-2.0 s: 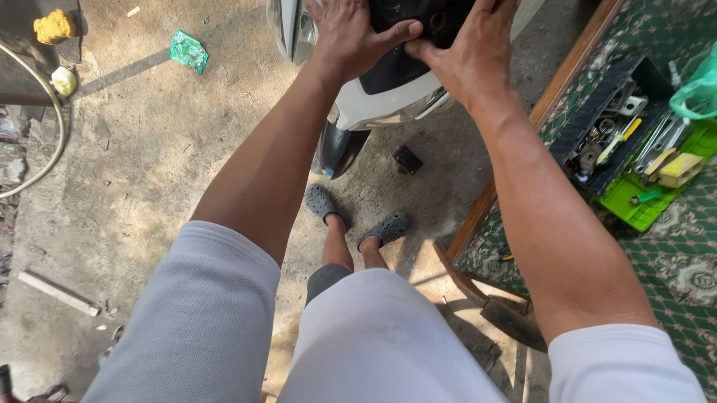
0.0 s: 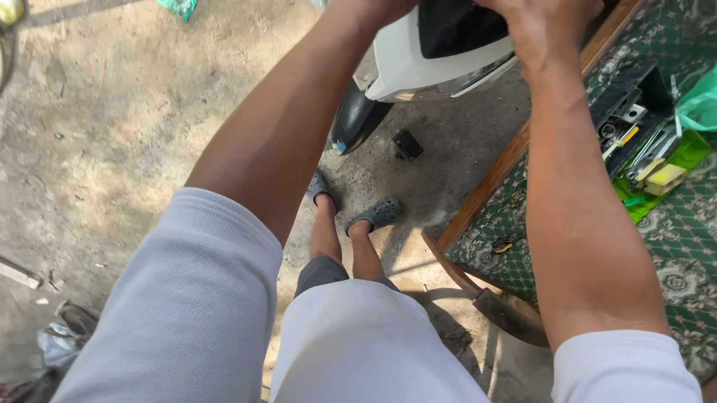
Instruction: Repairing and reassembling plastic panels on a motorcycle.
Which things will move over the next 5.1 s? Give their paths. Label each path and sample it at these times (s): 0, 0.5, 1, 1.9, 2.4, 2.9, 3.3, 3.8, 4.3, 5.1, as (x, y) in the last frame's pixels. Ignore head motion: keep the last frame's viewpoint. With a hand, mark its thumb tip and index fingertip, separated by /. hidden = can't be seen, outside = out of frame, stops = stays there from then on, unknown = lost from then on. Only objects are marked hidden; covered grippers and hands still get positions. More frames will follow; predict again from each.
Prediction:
black plastic motorcycle front panel: (459, 20) (463, 21) (466, 21) (464, 15) (460, 16) outside outside outside outside outside

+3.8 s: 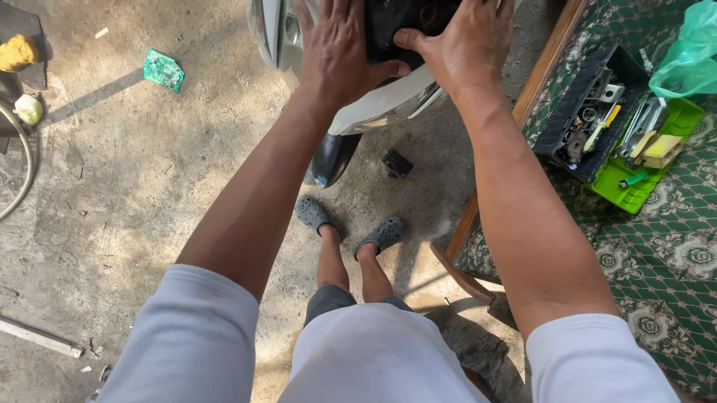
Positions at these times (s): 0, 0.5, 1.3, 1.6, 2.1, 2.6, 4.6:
black plastic motorcycle front panel: (401, 22) (406, 16) outside outside outside outside outside
left hand: (408, 73)/outside (412, 62)/outside (401, 62)/outside (398, 64)/outside (408, 46)/outside (433, 22)/outside (428, 15)/outside
right hand: (410, 37)/outside (404, 47)/outside (401, 25)/outside (398, 25)/outside unknown

